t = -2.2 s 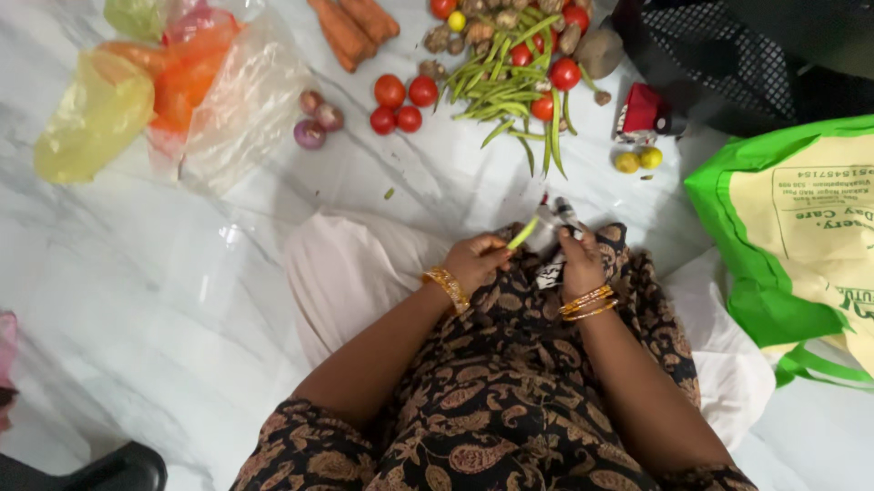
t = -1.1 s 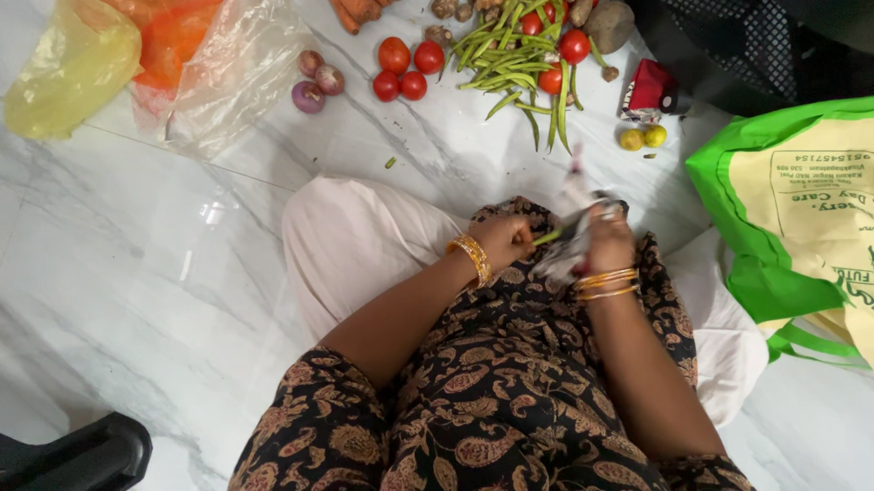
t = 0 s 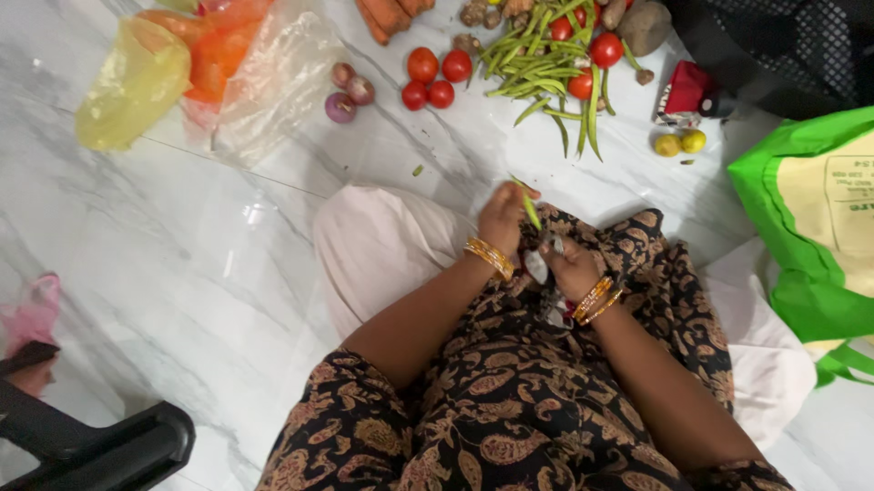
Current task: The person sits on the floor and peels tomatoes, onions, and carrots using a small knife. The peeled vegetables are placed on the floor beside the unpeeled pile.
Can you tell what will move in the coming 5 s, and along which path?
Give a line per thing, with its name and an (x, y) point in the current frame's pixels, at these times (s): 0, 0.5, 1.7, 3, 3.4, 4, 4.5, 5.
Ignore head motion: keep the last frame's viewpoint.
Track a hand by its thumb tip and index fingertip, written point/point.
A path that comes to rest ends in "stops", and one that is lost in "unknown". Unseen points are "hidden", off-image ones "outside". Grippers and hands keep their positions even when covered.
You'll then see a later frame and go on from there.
white, black and red patterned cloth: (546, 273) (544, 277) (545, 280) (566, 268) (614, 241) (564, 267) (559, 273) (547, 271)
green bean: (530, 209) (433, 142) (416, 168) stops
green bean: (530, 110) (530, 110) (541, 113) (584, 227) (577, 246) (577, 224) (558, 228) (456, 147)
left hand: (523, 188)/(535, 200) (432, 147)/(428, 148) (531, 142)/(516, 128) (554, 248)/(550, 237) (557, 266)/(548, 253) (550, 239)/(548, 216) (559, 234)/(552, 238) (459, 137)/(453, 134)
right hand: (539, 246)/(537, 255) (538, 253)/(538, 261) (543, 263)/(540, 261) (565, 242)/(565, 236) (641, 211)/(638, 208) (562, 238)/(556, 238) (550, 247)/(548, 246) (545, 247)/(553, 255)

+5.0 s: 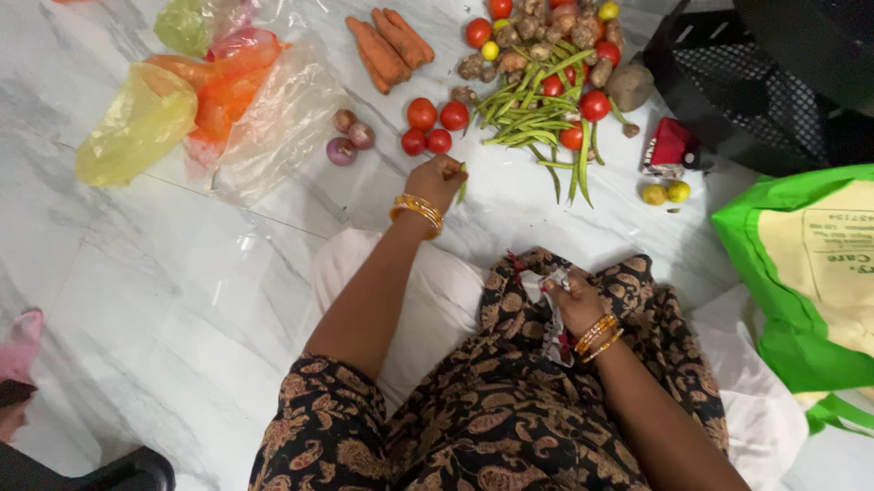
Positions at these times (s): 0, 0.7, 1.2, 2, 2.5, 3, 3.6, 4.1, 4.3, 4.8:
white, black and red patterned cloth: (549, 306) (546, 305) (546, 303) (583, 285) (595, 281) (580, 292) (612, 293) (568, 299) (556, 299) (529, 303)
green bean: (462, 185) (429, 191) (430, 208) stops
long green bean: (583, 166) (583, 166) (583, 166) (568, 208) (558, 232) (590, 267) (585, 261) (569, 273) (560, 263) (521, 250)
left hand: (464, 176)/(458, 172) (412, 213)/(412, 199) (557, 208)/(559, 194) (571, 225)/(564, 215) (546, 252)/(550, 244) (571, 285)/(567, 285) (564, 282)/(561, 280) (559, 257)/(541, 235) (562, 261)/(555, 252) (505, 214)/(513, 220)
right hand: (547, 282)/(555, 289) (542, 282)/(552, 296) (541, 284)/(547, 290) (605, 258)/(593, 264) (618, 261)/(606, 262) (588, 268)/(584, 270) (633, 258)/(620, 272) (565, 273)/(559, 279) (548, 280)/(540, 279) (530, 297)/(533, 299)

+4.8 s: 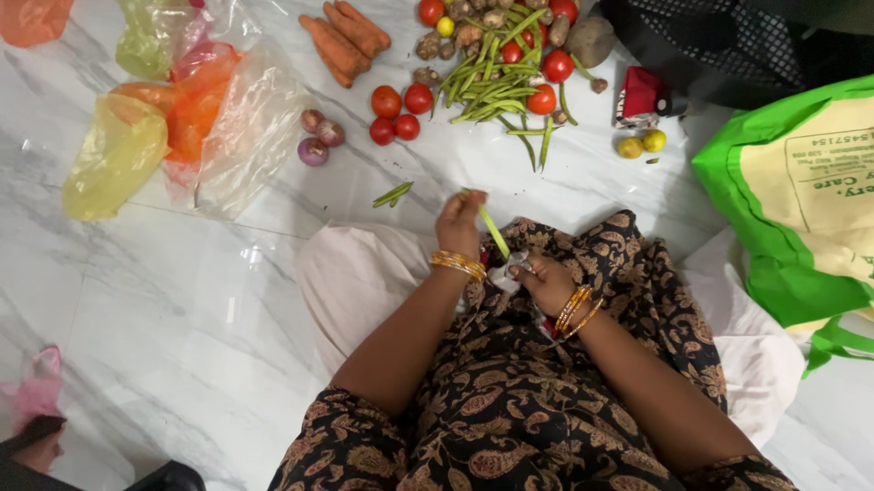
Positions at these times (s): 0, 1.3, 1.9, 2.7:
white, black and red patterned cloth: (513, 277) (523, 276) (539, 270) (567, 246)
long green bean: (490, 226) (359, 193) (380, 194) (380, 194)
green bean: (527, 132) (527, 132) (528, 133) (512, 235)
left hand: (473, 192)/(482, 197) (416, 183)/(415, 173) (512, 138)/(497, 138) (496, 229)/(495, 228)
right hand: (512, 271)/(517, 273) (521, 260)/(524, 255) (543, 251)/(540, 250) (591, 219)/(581, 220)

